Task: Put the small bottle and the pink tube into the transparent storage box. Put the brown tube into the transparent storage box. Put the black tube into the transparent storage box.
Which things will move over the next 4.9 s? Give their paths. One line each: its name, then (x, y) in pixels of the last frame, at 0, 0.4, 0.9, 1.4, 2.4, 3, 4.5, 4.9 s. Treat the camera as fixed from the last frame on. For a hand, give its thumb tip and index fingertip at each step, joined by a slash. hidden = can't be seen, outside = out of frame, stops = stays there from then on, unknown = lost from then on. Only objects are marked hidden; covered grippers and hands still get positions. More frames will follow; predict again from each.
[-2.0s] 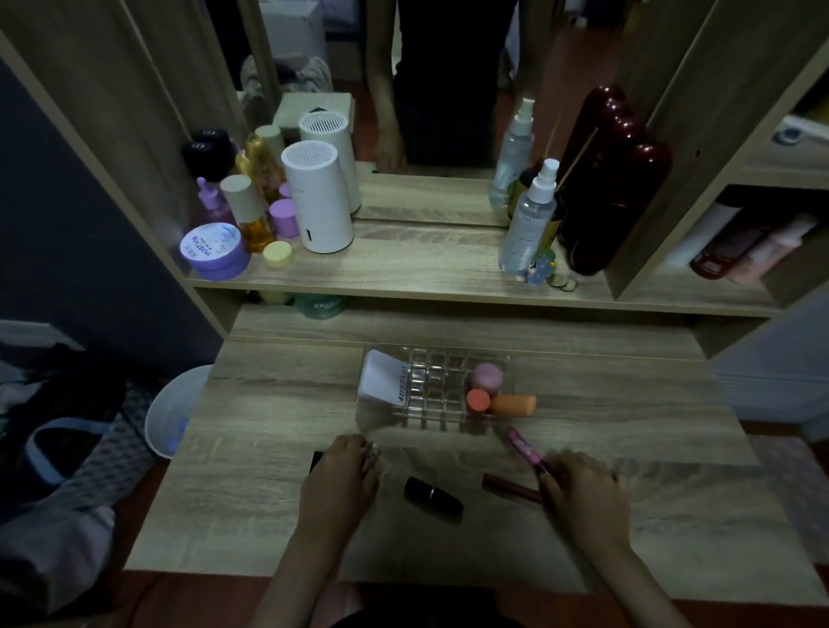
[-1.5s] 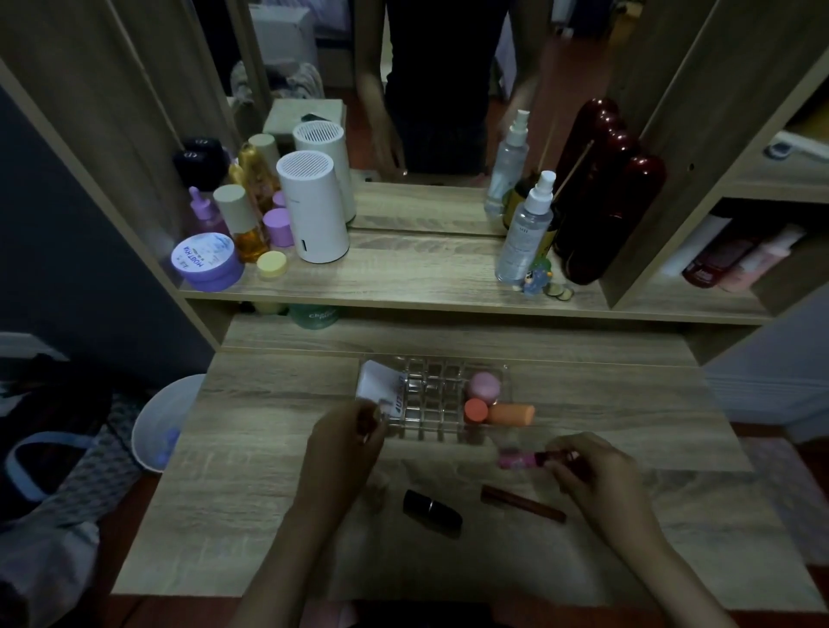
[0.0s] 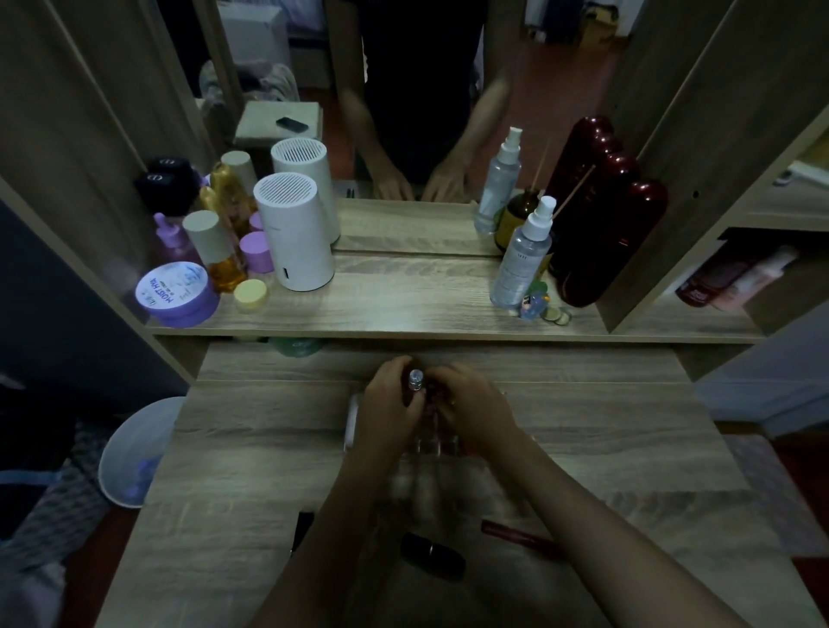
slim brown tube: (523, 539) (522, 538) (520, 537) (517, 536) (451, 395) (449, 393) (456, 391) (456, 391)
rounded black lipstick tube: (433, 555) (433, 555) (433, 555) (433, 555) (433, 555) (433, 555) (454, 412) (433, 417)
square black lipstick with silver end: (302, 531) (302, 531) (302, 531) (302, 533) (303, 537) (318, 530) (403, 408) (405, 408)
left hand: (418, 385)/(408, 358) (415, 390)/(405, 354) (388, 435)/(369, 397) (376, 468)/(356, 426) (329, 543)/(304, 494) (326, 534)/(324, 510) (401, 415)/(401, 401) (400, 415)/(403, 401)
right hand: (433, 391)/(420, 368) (473, 545)/(469, 497) (503, 622)/(490, 573) (506, 525)/(489, 508) (463, 415)/(456, 407) (460, 394)/(443, 365) (454, 413)/(446, 402) (438, 416)/(426, 410)

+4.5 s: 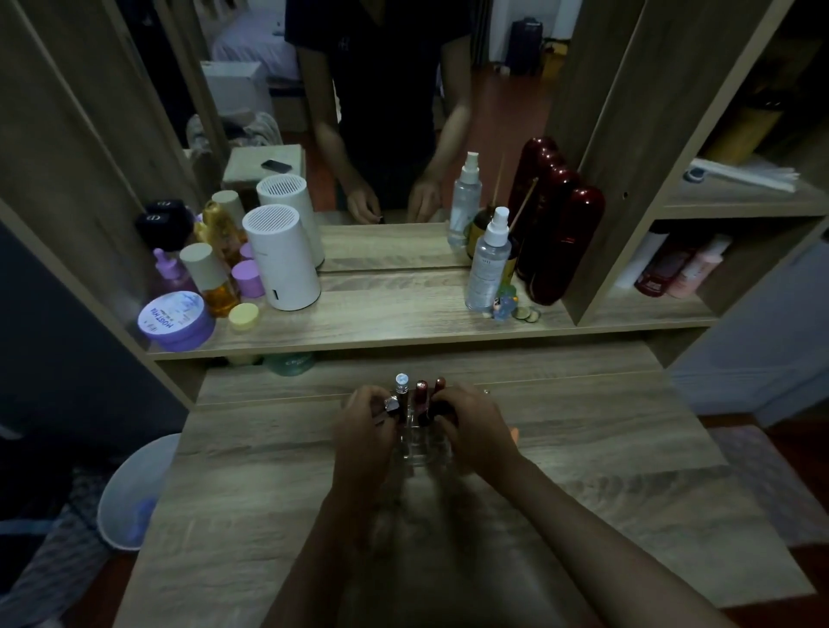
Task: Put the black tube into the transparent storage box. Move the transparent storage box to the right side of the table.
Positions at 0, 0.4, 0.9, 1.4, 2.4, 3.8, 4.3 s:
rounded black lipstick tube: (439, 409) (421, 418) (418, 423) (417, 426) (421, 409) (419, 420) (419, 420)
square black lipstick with silver end: (391, 408) (394, 409) (398, 426) (398, 424) (397, 409) (398, 419) (398, 419)
left hand: (390, 416)/(389, 403) (390, 418)/(392, 404) (386, 429)/(396, 412) (392, 418)/(389, 398) (398, 390)/(399, 371) (386, 401)/(383, 374) (319, 410)/(330, 406)
right hand: (439, 410)/(431, 401) (425, 416)/(415, 412) (419, 414)/(410, 404) (413, 404)/(413, 393) (418, 384)/(417, 370) (443, 380)/(442, 372) (514, 385)/(508, 385)

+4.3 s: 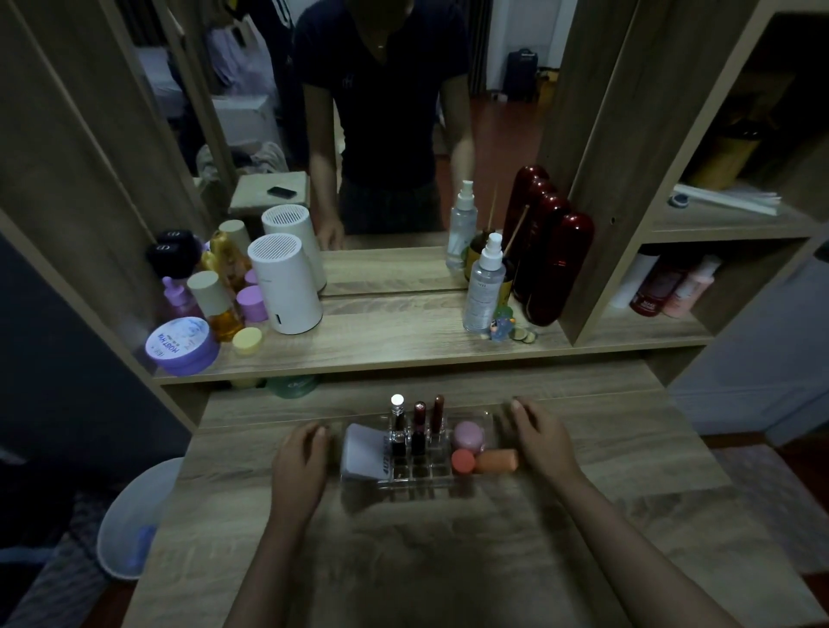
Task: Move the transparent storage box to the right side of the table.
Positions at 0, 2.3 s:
small bottle with silver cap: (398, 409) (624, 391)
pink lip gloss tube: (420, 418) (623, 400)
slim brown tube: (438, 416) (647, 398)
rounded black lipstick tube: (418, 443) (632, 422)
square black lipstick with silver end: (398, 442) (613, 424)
transparent storage box: (420, 453) (629, 432)
left hand: (320, 433)/(330, 429) (564, 447)/(556, 430)
right hand: (513, 406)/(508, 406) (718, 419)/(688, 423)

